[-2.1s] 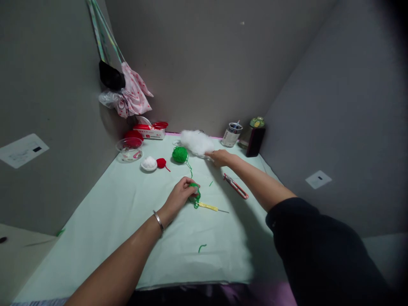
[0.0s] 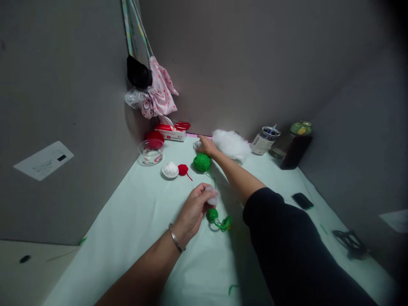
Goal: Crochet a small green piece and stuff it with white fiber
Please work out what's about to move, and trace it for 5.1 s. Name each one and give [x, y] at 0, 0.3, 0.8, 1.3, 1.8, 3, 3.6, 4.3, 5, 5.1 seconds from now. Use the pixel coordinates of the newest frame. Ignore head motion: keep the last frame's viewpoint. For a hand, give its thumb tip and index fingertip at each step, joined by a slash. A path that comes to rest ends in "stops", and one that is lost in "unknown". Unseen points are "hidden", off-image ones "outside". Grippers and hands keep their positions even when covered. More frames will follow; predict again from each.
small green crochet piece: [212, 215] [212, 215] [212, 215] [212, 215] [224, 200] [228, 208] [229, 212] [221, 200] [225, 200] [225, 200]
small tuft of white fiber: [212, 197] [216, 202] [219, 208] [214, 201] [209, 194] [222, 212] [227, 207] [220, 207] [229, 209] [226, 207]
small clear round container: [198, 146] [213, 154] [265, 181] [273, 193] stops
left hand: [222, 192]/[212, 194] [226, 198]/[216, 199] [228, 203]/[217, 201] [223, 202]/[214, 193] [222, 197]/[215, 190] [239, 212]/[231, 206] [231, 207]/[229, 193] [230, 206]/[224, 195] [235, 209]/[233, 201] [238, 215]/[233, 200]
right hand: [195, 147]/[196, 141] [213, 159]/[209, 140] [264, 186]/[261, 164] [229, 220]/[224, 210] [229, 204]/[225, 200] [236, 213]/[235, 210] [230, 207]/[229, 217] [245, 212]/[249, 221] [231, 209]/[236, 216] [231, 207]/[237, 215]

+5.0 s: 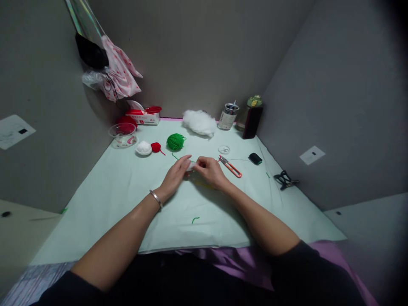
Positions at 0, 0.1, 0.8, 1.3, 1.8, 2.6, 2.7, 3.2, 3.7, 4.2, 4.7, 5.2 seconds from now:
small tuft of white fiber: [190, 166] [187, 164] [189, 165] [186, 164] [182, 165] [191, 168] [191, 167] [184, 170] [188, 168] [185, 169] [182, 171] [185, 173]
left hand: [191, 162]/[193, 160] [194, 166]/[193, 159] [190, 163]/[186, 160] [191, 166]/[190, 163] [185, 166]/[181, 160] [193, 166]/[188, 161] [193, 165]/[189, 161] [187, 164]/[182, 160] [192, 163]/[184, 161] [185, 164]/[178, 160] [184, 164]/[182, 161] [186, 165]/[183, 162]
right hand: [192, 166]/[197, 171] [192, 164]/[197, 170] [193, 167]/[194, 169] [191, 166]/[192, 170] [186, 169]/[189, 175] [190, 162]/[195, 169] [191, 162]/[195, 169] [185, 171]/[188, 176] [188, 162]/[192, 171] [184, 173]/[182, 175] [190, 164]/[195, 163] [185, 170]/[191, 176]

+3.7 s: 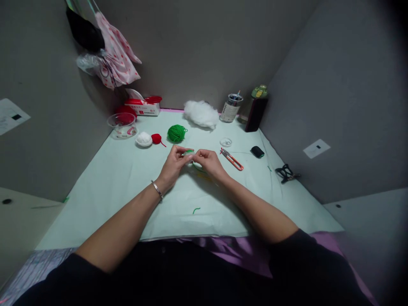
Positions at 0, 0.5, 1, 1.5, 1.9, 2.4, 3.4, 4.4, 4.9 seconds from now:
left hand: [194, 154]/[186, 152] [187, 155]/[179, 151] [186, 155]/[184, 152] [188, 157]/[185, 153] [193, 155]/[190, 151] [188, 155]/[183, 150] [189, 155]/[184, 151] [189, 152]/[193, 146] [193, 156]/[192, 152]
right hand: [190, 154]/[194, 162] [186, 164]/[184, 166] [192, 155]/[197, 154] [187, 161]/[193, 168] [191, 155]/[199, 163] [187, 161]/[194, 165] [187, 153]/[188, 166] [192, 151]/[196, 162] [191, 155]/[195, 165]

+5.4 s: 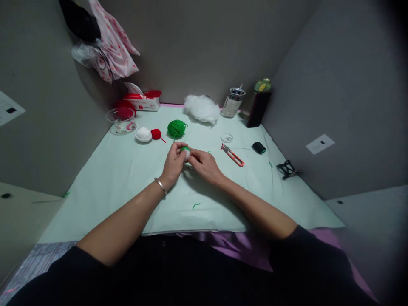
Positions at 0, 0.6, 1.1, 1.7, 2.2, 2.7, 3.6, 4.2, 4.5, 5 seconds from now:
right hand: [188, 157]/[186, 163] [190, 152]/[195, 161] [186, 159]/[183, 161] [188, 153]/[192, 161] [186, 160]/[180, 160] [186, 151]/[191, 161] [187, 145]/[190, 159] [186, 159]/[184, 161] [185, 153]/[187, 160] [188, 156]/[187, 161]

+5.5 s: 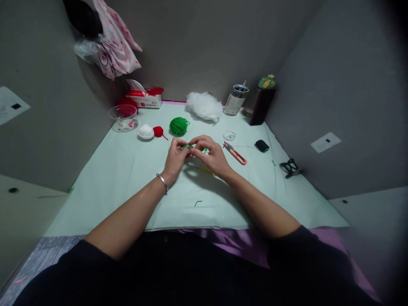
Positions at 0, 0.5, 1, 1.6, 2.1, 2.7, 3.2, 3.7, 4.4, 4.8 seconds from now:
small green crochet piece: [187, 149] [187, 148] [187, 148] [191, 148] [185, 148] [189, 147] [173, 137] [174, 136] [185, 146] [186, 146]
yellow crochet hook: [206, 170] [206, 170] [206, 170] [206, 170] [206, 170] [206, 170] [206, 170] [202, 171] [209, 162] [213, 160]
left hand: [190, 146]/[184, 145] [192, 149]/[187, 145] [193, 148]/[187, 145] [190, 148]/[187, 146] [188, 151]/[184, 144] [193, 148]/[189, 142] [177, 138]/[171, 135] [177, 138]/[176, 132] [189, 147]/[188, 141] [190, 149]/[189, 141]
right hand: [190, 148]/[195, 155] [189, 149]/[194, 158] [192, 151]/[194, 157] [189, 149]/[195, 157] [188, 157]/[188, 159] [189, 149]/[195, 157] [193, 150]/[188, 145] [203, 173]/[197, 172] [195, 154]/[189, 155] [196, 152]/[192, 155]

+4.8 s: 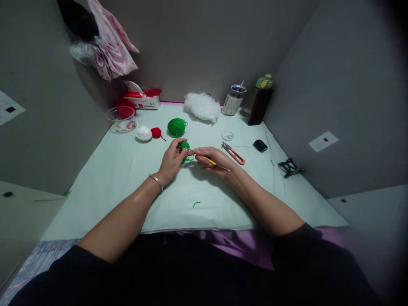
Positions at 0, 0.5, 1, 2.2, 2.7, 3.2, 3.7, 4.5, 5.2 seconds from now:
small green crochet piece: [185, 147] [187, 148] [186, 148] [185, 148] [185, 148] [188, 148] [173, 141] [187, 148] [184, 150]
yellow crochet hook: [210, 161] [205, 167] [193, 158] [210, 162] [209, 160] [193, 155] [198, 179] [217, 172] hidden
left hand: [189, 150]/[187, 142] [190, 148]/[189, 146] [187, 148]/[189, 143] [186, 151]/[185, 144] [188, 150]/[188, 144] [187, 149]/[191, 144] [177, 140]/[173, 137] [191, 149]/[187, 145] [188, 153]/[188, 148]
right hand: [194, 153]/[191, 156] [189, 152]/[192, 157] [188, 157]/[185, 159] [193, 154]/[187, 159] [192, 152]/[189, 157] [189, 157]/[189, 161] [195, 185]/[193, 185] [195, 145]/[198, 147] [191, 156]/[191, 159]

